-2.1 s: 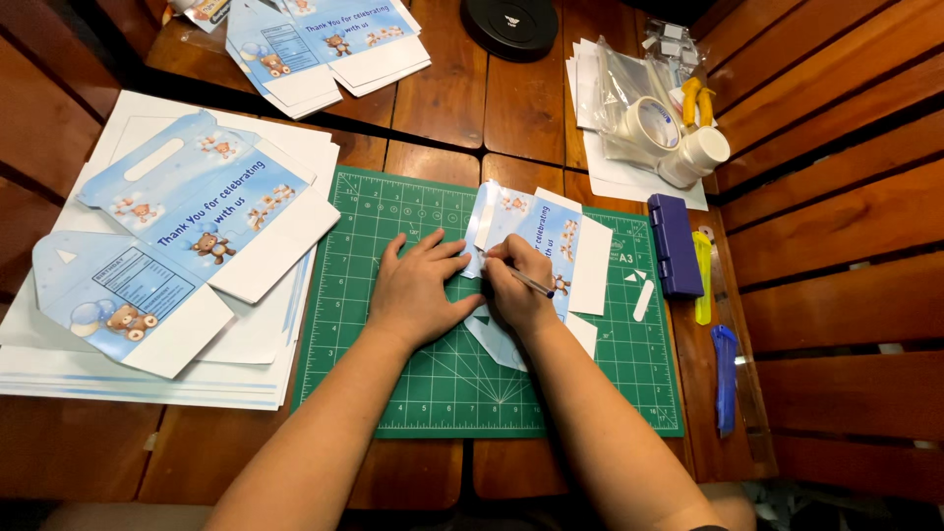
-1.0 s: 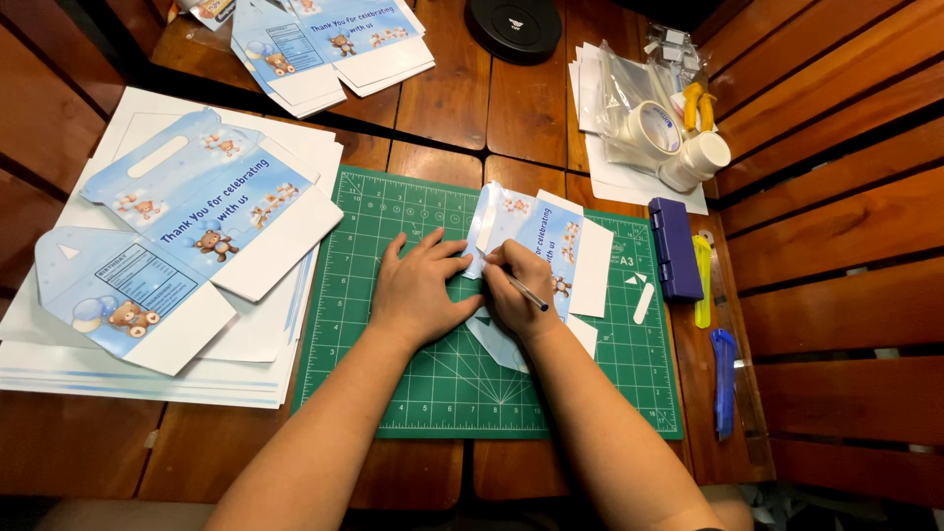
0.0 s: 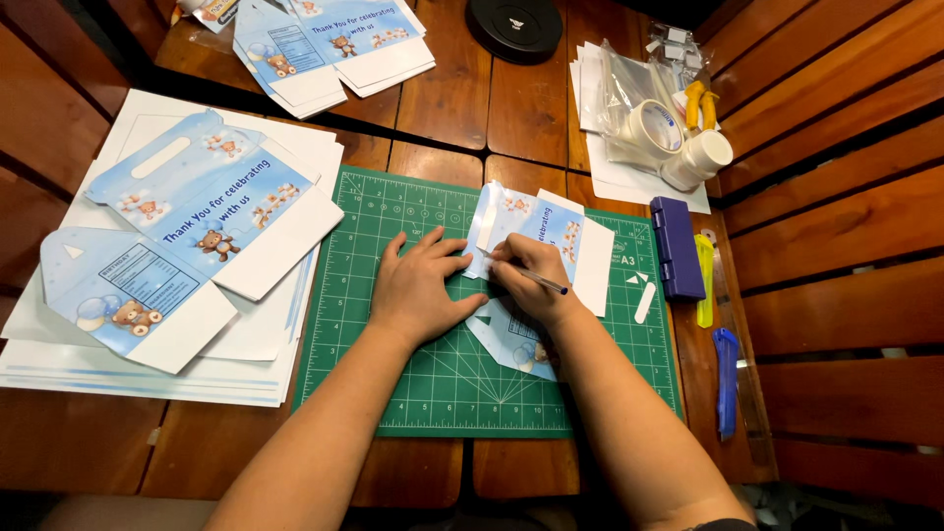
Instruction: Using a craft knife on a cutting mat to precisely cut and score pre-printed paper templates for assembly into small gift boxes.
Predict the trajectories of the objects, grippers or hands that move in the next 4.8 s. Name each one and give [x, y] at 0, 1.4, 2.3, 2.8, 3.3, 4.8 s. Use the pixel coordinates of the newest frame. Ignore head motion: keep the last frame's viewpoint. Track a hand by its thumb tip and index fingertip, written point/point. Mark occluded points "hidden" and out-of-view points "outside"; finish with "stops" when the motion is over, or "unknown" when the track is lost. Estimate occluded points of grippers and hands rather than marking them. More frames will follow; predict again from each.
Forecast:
silver craft knife: [527, 273] [532, 270] [537, 261] [536, 258] [539, 256] [662, 264]
left hand: [480, 298]/[473, 260] [480, 299]/[473, 261] [481, 297]/[473, 259] [480, 299]/[473, 261] [479, 299]/[472, 260] [472, 278]/[463, 259]
right hand: [496, 265]/[500, 268] [501, 263]/[504, 266] [503, 262]/[508, 264] [499, 262]/[503, 258] [503, 261]/[506, 256] [606, 254]/[619, 244]

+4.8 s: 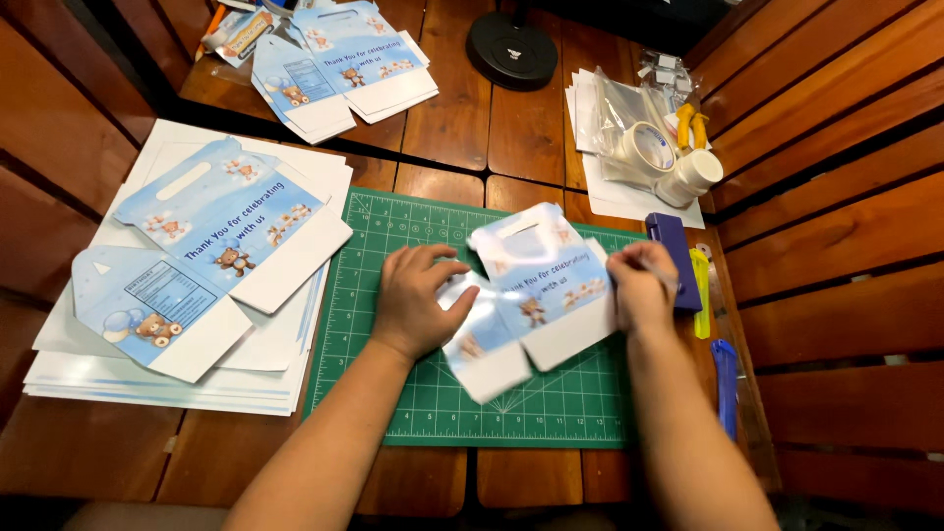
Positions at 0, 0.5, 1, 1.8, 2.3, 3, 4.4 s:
silver craft knife: [658, 276] [651, 333] [574, 261] [572, 264] [555, 265] [547, 272] [548, 277]
blue teddy bear gift box template: [528, 296] [513, 310] [508, 311] stops
left hand: [476, 291]/[467, 272] [477, 310]/[476, 282] stops
right hand: [604, 268]/[617, 257] [631, 283]/[620, 284] [531, 247]/[527, 243] [534, 246]/[542, 249] [532, 256]/[525, 251] [527, 257]/[525, 253] [528, 260]/[522, 259]

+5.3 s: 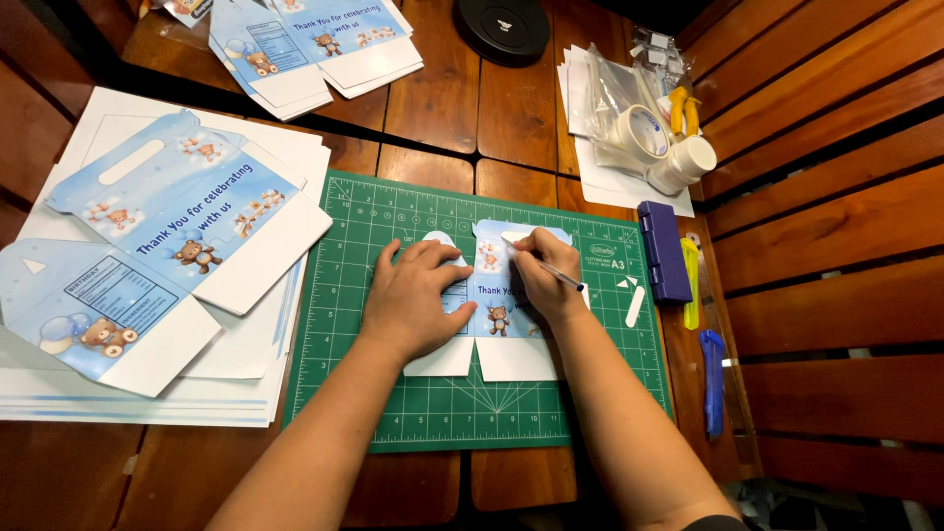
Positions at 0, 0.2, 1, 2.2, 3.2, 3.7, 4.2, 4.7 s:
silver craft knife: [544, 265] [545, 266] [549, 266] [556, 258] [560, 249] stops

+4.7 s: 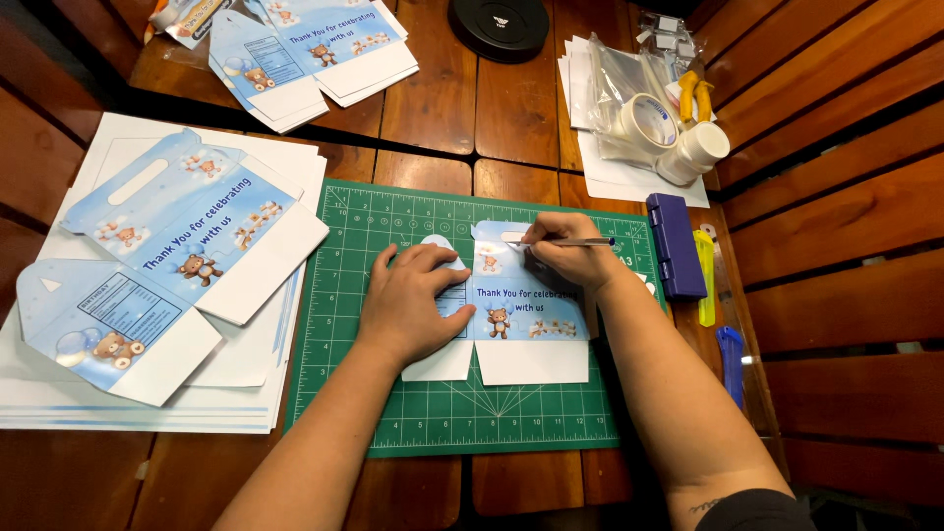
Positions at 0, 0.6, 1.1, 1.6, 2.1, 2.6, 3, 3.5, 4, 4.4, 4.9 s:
silver craft knife: [563, 242] [631, 235] [576, 239] [559, 234] [560, 236] [588, 233] [625, 237] [621, 247] [614, 326] [576, 276] [558, 251]
blue teddy bear gift box template: [499, 307] [503, 307] [504, 307] [505, 306] [504, 308] [508, 314] [515, 325] [510, 340] [485, 301] [418, 294] [419, 292]
left hand: [468, 310]/[468, 278] [468, 311]/[469, 277] [469, 313]/[467, 276] [470, 314]/[466, 276] [473, 316]/[467, 275] [476, 317]/[473, 271] [509, 270]/[491, 205] [495, 274]/[503, 230] [497, 306]/[489, 267] [477, 334]/[457, 289] [475, 341]/[464, 292]
right hand: [535, 245]/[527, 245] [598, 214]/[586, 203] [552, 239]/[561, 226] [548, 246]/[552, 227] [551, 250]/[552, 229] [566, 249]/[567, 230] [572, 252]/[584, 232] [561, 257]/[584, 238] [580, 298]/[594, 294] [544, 273]/[560, 257] [535, 268]/[542, 247]

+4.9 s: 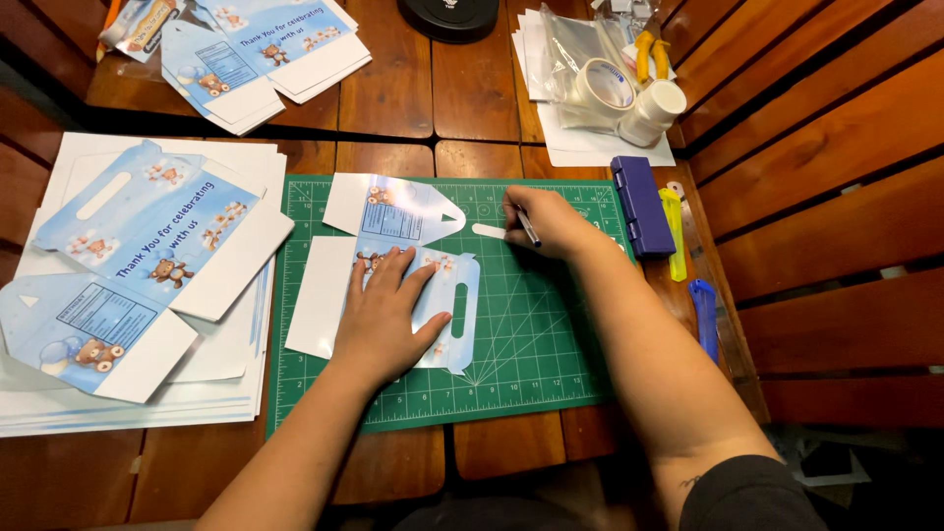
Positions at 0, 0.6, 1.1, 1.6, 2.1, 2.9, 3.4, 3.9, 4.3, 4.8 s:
silver craft knife: [525, 223] [612, 261] [625, 286] [529, 276] [530, 294] [529, 300] [526, 304] [523, 310] stops
white oblong paper cutout: [493, 232] [554, 240] [603, 247] stops
left hand: [447, 315]/[433, 270] [462, 284]/[472, 257] [445, 274]/[454, 253] [445, 284]/[453, 265] stops
right hand: [505, 242]/[510, 221] [589, 255]/[596, 248] [591, 249]/[562, 252] [488, 280]/[483, 271] [494, 292]/[488, 285] [492, 291]/[485, 288] [492, 294]/[487, 292] [491, 297]/[486, 297] stops

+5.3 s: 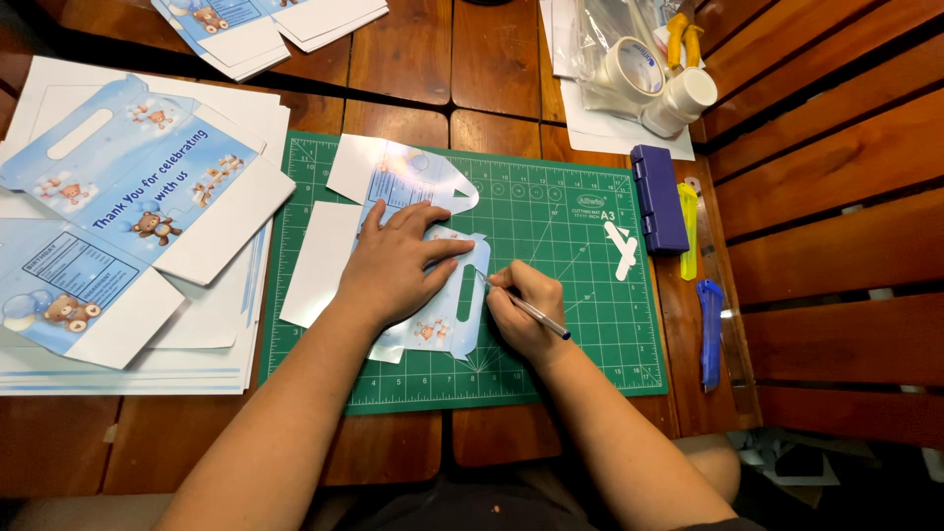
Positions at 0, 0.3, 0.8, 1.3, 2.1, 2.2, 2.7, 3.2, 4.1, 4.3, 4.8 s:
silver craft knife: [527, 307] [526, 308] [567, 282] [570, 275] [516, 277] [518, 270] [513, 262] [510, 265] [630, 236] [627, 239] [627, 247]
blue teddy bear gift box template: [388, 252] [388, 252] [389, 253] [390, 255] [391, 256] [389, 257] [386, 252] [387, 251] [449, 252] stops
left hand: [454, 262]/[469, 250] [455, 262]/[469, 250] [457, 273]/[468, 250] [462, 285]/[461, 275] [425, 266]/[397, 223] [421, 261]/[393, 220] [416, 260]/[392, 222] [416, 260]/[391, 220] [408, 262]/[401, 227] stops
right hand: [498, 287]/[495, 291] [499, 288]/[496, 292] [528, 266]/[524, 260] [544, 252]/[531, 246] [481, 263]/[503, 260] [471, 265]/[503, 249] [469, 253]/[505, 237] [471, 256]/[501, 243] [583, 209]/[610, 209] [585, 212]/[608, 216] [577, 216]/[601, 225]

